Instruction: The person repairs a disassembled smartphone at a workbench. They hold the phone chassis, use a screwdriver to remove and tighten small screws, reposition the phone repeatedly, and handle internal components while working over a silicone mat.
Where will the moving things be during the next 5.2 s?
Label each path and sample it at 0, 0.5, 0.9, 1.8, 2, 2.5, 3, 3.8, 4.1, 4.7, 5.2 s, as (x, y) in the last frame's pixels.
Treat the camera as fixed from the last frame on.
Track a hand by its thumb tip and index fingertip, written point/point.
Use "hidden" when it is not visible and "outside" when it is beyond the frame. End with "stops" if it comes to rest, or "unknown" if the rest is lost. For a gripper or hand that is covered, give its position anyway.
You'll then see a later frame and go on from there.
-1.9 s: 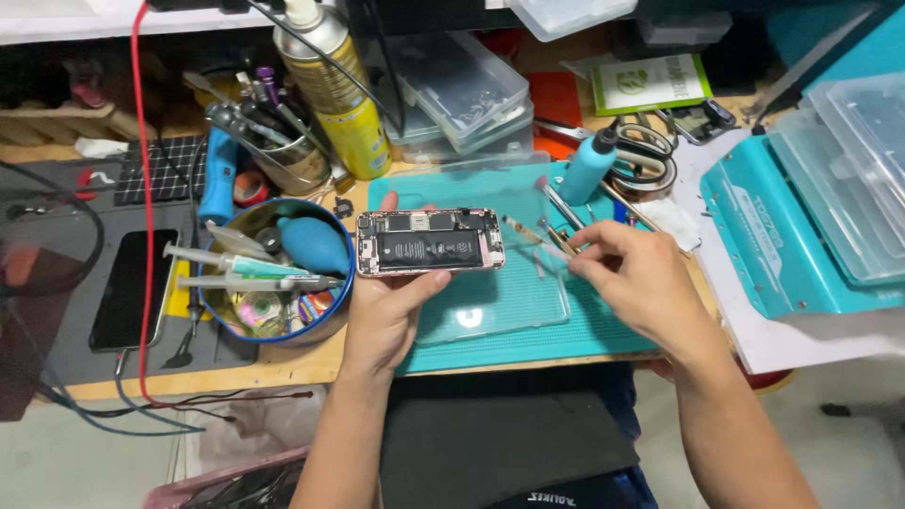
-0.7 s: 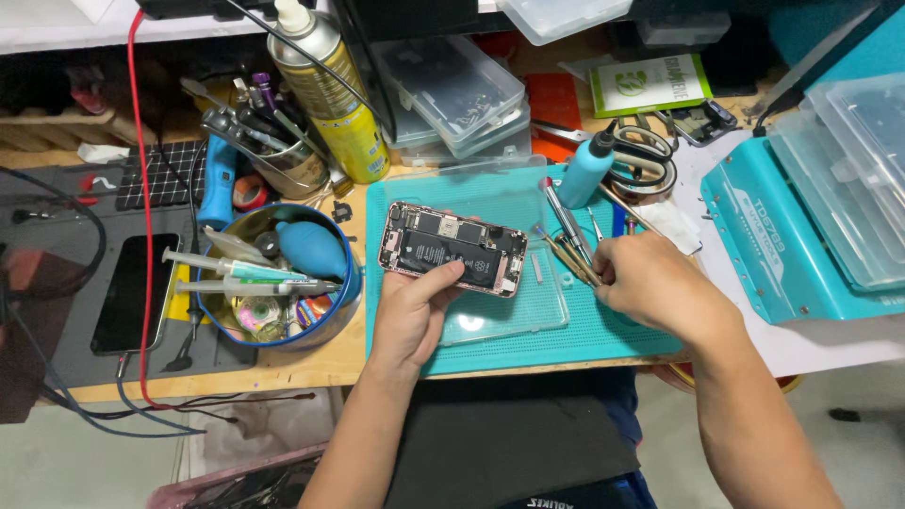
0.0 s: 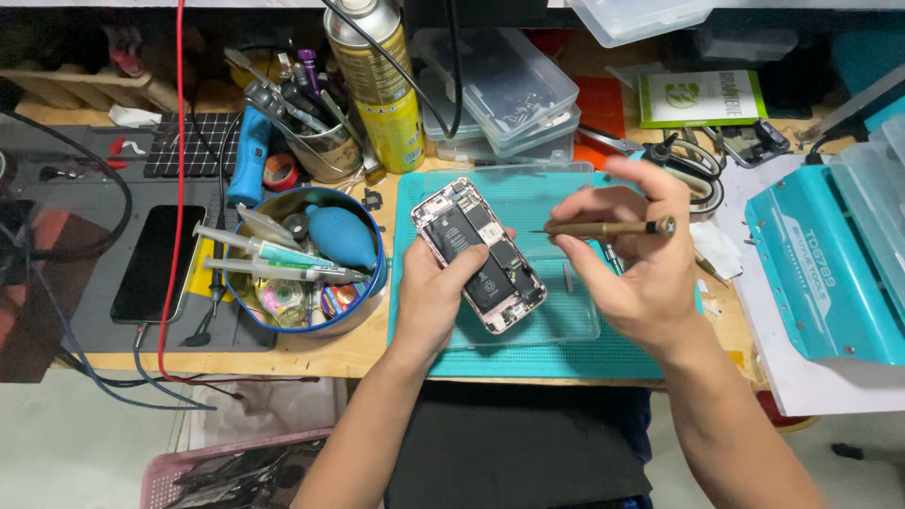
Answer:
opened smartphone chassis: (478, 256) (472, 255) (465, 256) (461, 256) (460, 253) (458, 250) (459, 251) (465, 245) (457, 245) (406, 249) (409, 242)
bronze precision screwdriver: (605, 228) (556, 228) (551, 229) (532, 222) (528, 218) (526, 215) (520, 219) (533, 209) (526, 209) (569, 196) (551, 216)
left hand: (483, 250)/(489, 223) (476, 247)/(483, 224) (471, 248)/(476, 222) (469, 249)/(469, 224) (467, 247)/(469, 221) (466, 243)/(466, 217) (466, 247)/(465, 226) (471, 240)/(471, 215) (470, 241)/(467, 215) (419, 252)/(395, 213) (425, 247)/(409, 212)
right hand: (566, 247)/(624, 165) (522, 243)/(567, 179) (515, 244)/(562, 180) (504, 229)/(513, 164) (508, 223)/(520, 161) (505, 225)/(519, 155) (500, 242)/(505, 171) (503, 226)/(527, 145) (501, 229)/(526, 152) (547, 216)/(550, 196) (537, 221)/(538, 216)

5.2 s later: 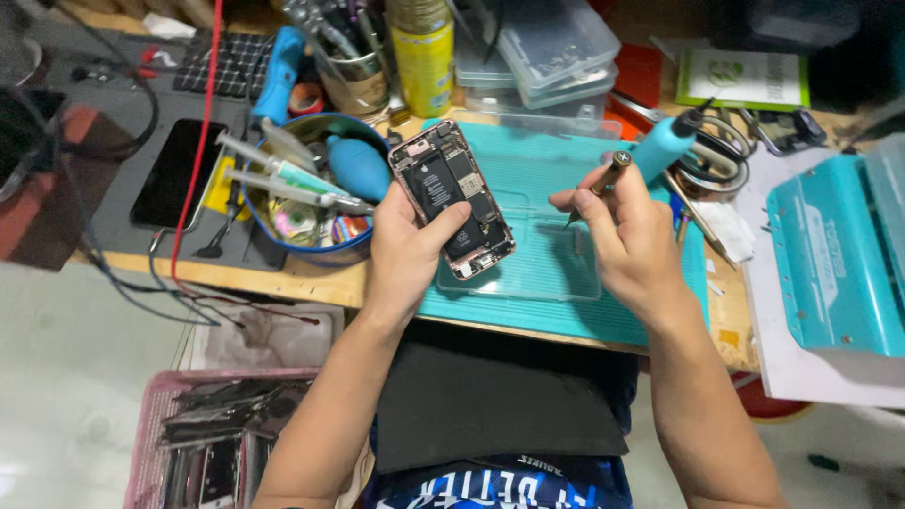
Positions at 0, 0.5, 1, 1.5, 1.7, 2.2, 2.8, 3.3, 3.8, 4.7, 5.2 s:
opened smartphone chassis: (451, 199) (541, 204) (543, 210) (435, 221) (339, 218) (316, 214) (516, 193) (516, 223) (528, 231) (527, 223) (527, 223)
bronze precision screwdriver: (600, 187) (629, 253) (653, 268) (655, 257) stops
metal tweezers: hidden (653, 215) (653, 215) (653, 215) (653, 215) (653, 215) (653, 215) (652, 218) (664, 217) (628, 255) (602, 247)
left hand: (466, 206)/(454, 169) (550, 210)/(541, 162) (550, 214)/(541, 168) (441, 222)/(413, 169) (346, 218)/(308, 167) (327, 215)/(289, 164) (524, 201)/(514, 154) (523, 231)/(493, 152) (541, 228)/(521, 159) (582, 269)/(574, 254) (567, 256)/(547, 251)
right hand: (584, 191)/(585, 187) (609, 272)/(631, 247) (656, 242)/(673, 229) (517, 209)/(524, 187) (421, 202)/(425, 184) (432, 179)/(435, 168) (670, 237)/(677, 229) (660, 227)/(669, 230) (653, 221)/(667, 215) (624, 262)/(633, 254) (615, 263)/(616, 243)

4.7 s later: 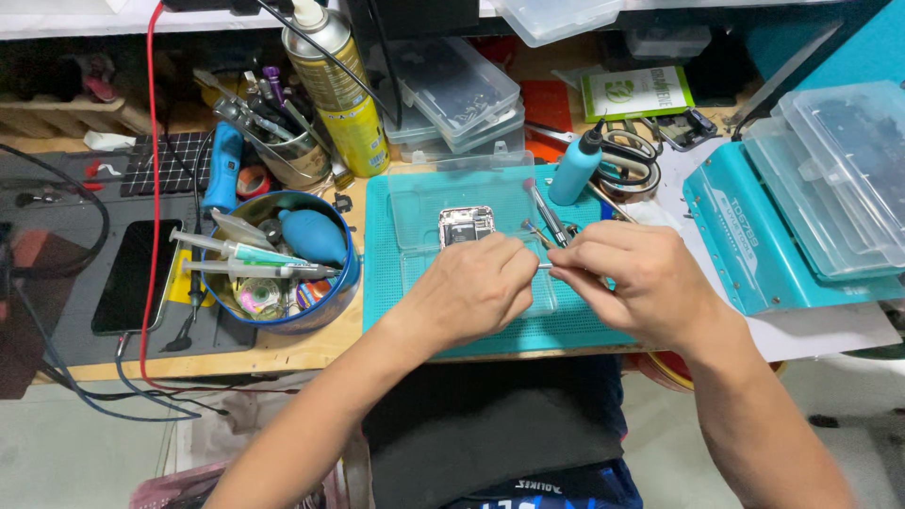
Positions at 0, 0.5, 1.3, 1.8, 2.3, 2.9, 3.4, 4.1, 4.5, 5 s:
opened smartphone chassis: (468, 254) (468, 254) (468, 254) (469, 264) (452, 227) (454, 245) (453, 245) (442, 235) (451, 238) (450, 240)
metal tweezers: (554, 266) (529, 264) (634, 175) (594, 232) (600, 238) (598, 263) (598, 261) (619, 238) (559, 224) (554, 221)
left hand: (527, 286)/(515, 274) (510, 277)/(490, 276) (563, 244)/(541, 153) (469, 260)/(426, 199) (440, 219)/(442, 197) (468, 239)/(450, 202) (472, 240)/(449, 204) (462, 230)/(441, 197) (471, 236)/(449, 209) (471, 240)/(449, 209)
right hand: (559, 273)/(564, 264) (550, 275)/(545, 257) (630, 180)/(622, 162) (549, 228)/(535, 211) (549, 244)/(556, 228) (528, 259)/(536, 249) (526, 259)/(536, 252) (545, 239)/(538, 220) (506, 236)/(497, 230) (502, 239)/(498, 234)

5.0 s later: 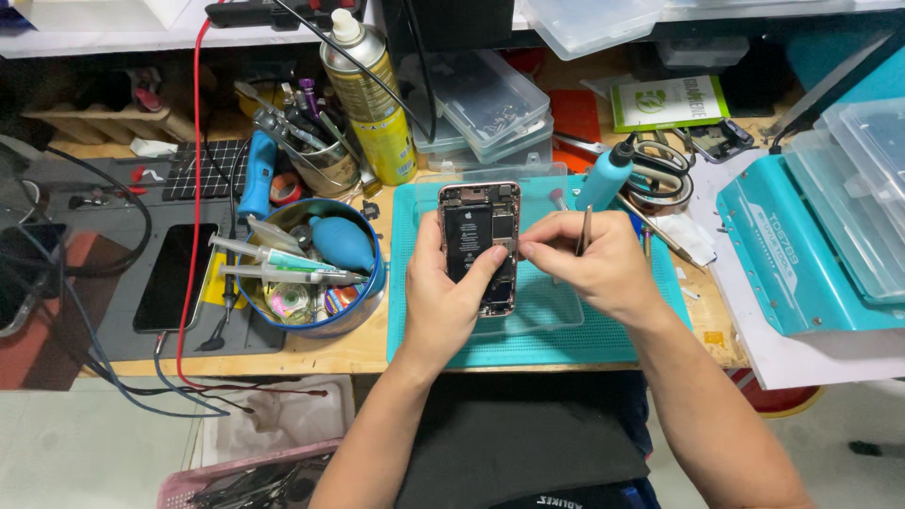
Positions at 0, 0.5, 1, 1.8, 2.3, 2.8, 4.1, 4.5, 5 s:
opened smartphone chassis: (479, 250) (470, 246) (409, 251) (461, 255) (477, 252) (498, 243) (505, 298) stops
bronze precision screwdriver: (617, 274) (617, 274) (617, 274) (617, 274) (617, 274) (617, 274) (596, 229) (586, 241) (575, 239)
metal tweezers: (584, 233) (579, 223) (607, 223) (603, 235) (623, 230) (623, 241) stops
small SIM card tray: (519, 252) (511, 240) (548, 242) (543, 293) (543, 293) hidden hidden hidden hidden
left hand: (500, 250)/(478, 219) (490, 245)/(468, 220) (420, 242)/(399, 213) (466, 253)/(439, 217) (466, 263)/(461, 224) (487, 277)/(476, 226) (509, 276)/(510, 234) stops
right hand: (530, 250)/(526, 244) (521, 238)/(520, 239) (562, 248)/(562, 239) (604, 197)/(563, 207) (608, 249)/(634, 239) (618, 254)/(630, 238) (579, 240)/(641, 174) (565, 246)/(607, 199) (551, 244)/(589, 201)

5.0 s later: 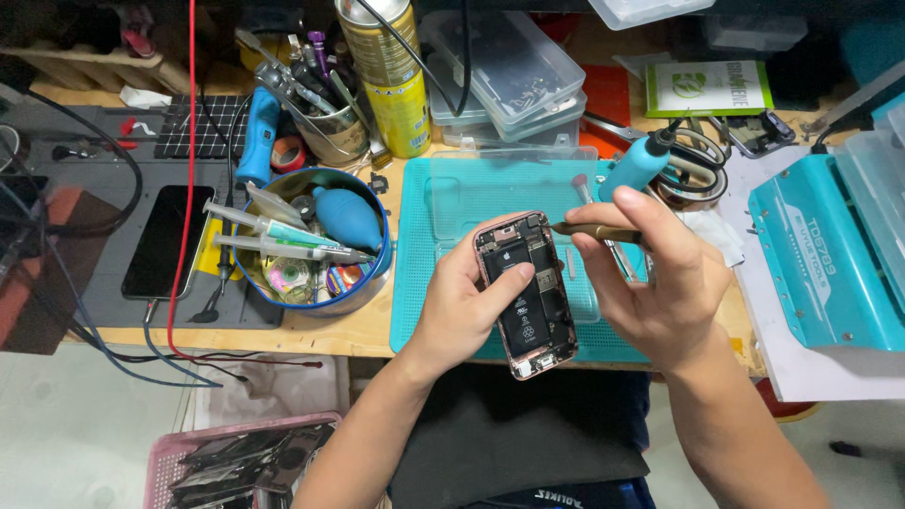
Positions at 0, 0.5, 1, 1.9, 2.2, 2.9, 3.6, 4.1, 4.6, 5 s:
opened smartphone chassis: (525, 296) (526, 296) (522, 289) (517, 284) (516, 282) (488, 288) (416, 226) (483, 262) (483, 267) (472, 280)
bronze precision screwdriver: (605, 232) (592, 193) (580, 184) (575, 176) (570, 172) (547, 195) (558, 229) (623, 235) (590, 257) (563, 261)
left hand: (529, 268)/(532, 222) (522, 266)/(526, 224) (520, 253)/(523, 217) (515, 250)/(517, 213) (513, 250)/(515, 209) (491, 266)/(485, 212) (438, 211)/(413, 147) (497, 295)/(510, 215) (502, 302)/(509, 222) (484, 313)/(494, 247)
right hand: (576, 234)/(629, 191) (560, 209)/(593, 135) (552, 206)/(581, 108) (542, 200)/(579, 110) (536, 200)/(578, 108) (516, 211)/(542, 125) (551, 231)/(553, 227) (602, 248)/(623, 212) (571, 267)/(607, 222) (549, 272)/(573, 222)

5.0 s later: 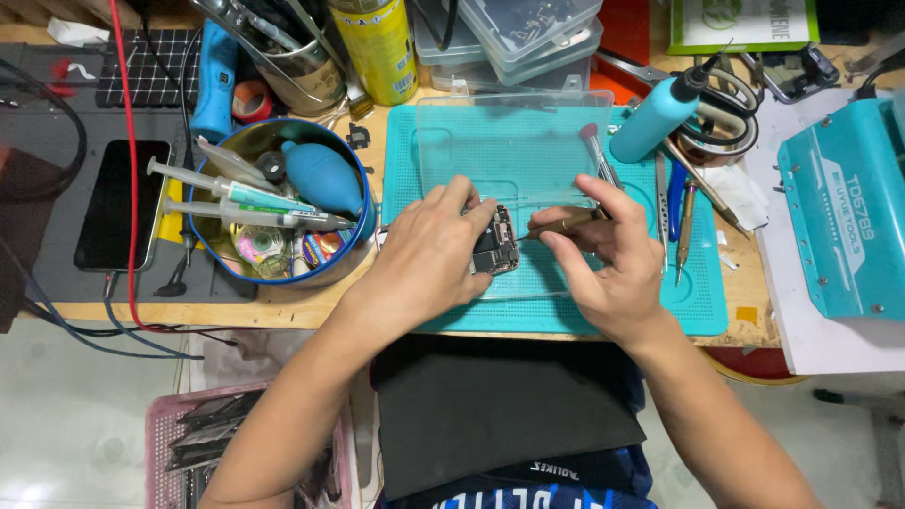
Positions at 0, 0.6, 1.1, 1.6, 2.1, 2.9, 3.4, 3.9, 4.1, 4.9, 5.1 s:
opened smartphone chassis: (467, 243) (468, 246) (469, 246) (469, 246) (466, 245) (457, 197) (464, 201) (462, 204) (468, 198) (493, 208) (494, 208)
bronze precision screwdriver: (568, 223) (561, 227) (554, 215) (545, 212) (547, 211) (568, 202) (555, 200) (561, 201) (566, 211) (545, 221) (545, 222)
left hand: (480, 279)/(491, 207) (483, 283)/(492, 211) (486, 283)/(487, 214) (489, 282)/(490, 200) (488, 281)/(492, 200) (497, 220)/(532, 185) (476, 231)/(514, 191) (449, 236)/(470, 110) (460, 230)/(478, 88) (483, 231)/(524, 118) (484, 231)/(526, 118)
right hand: (552, 235)/(582, 179) (540, 236)/(567, 188) (545, 223)/(554, 169) (527, 232)/(538, 156) (525, 235)/(549, 149) (558, 215)/(563, 187) (540, 216)/(561, 170) (543, 215)/(571, 154) (549, 224)/(584, 162) (533, 233)/(550, 181) (529, 234)/(548, 183)

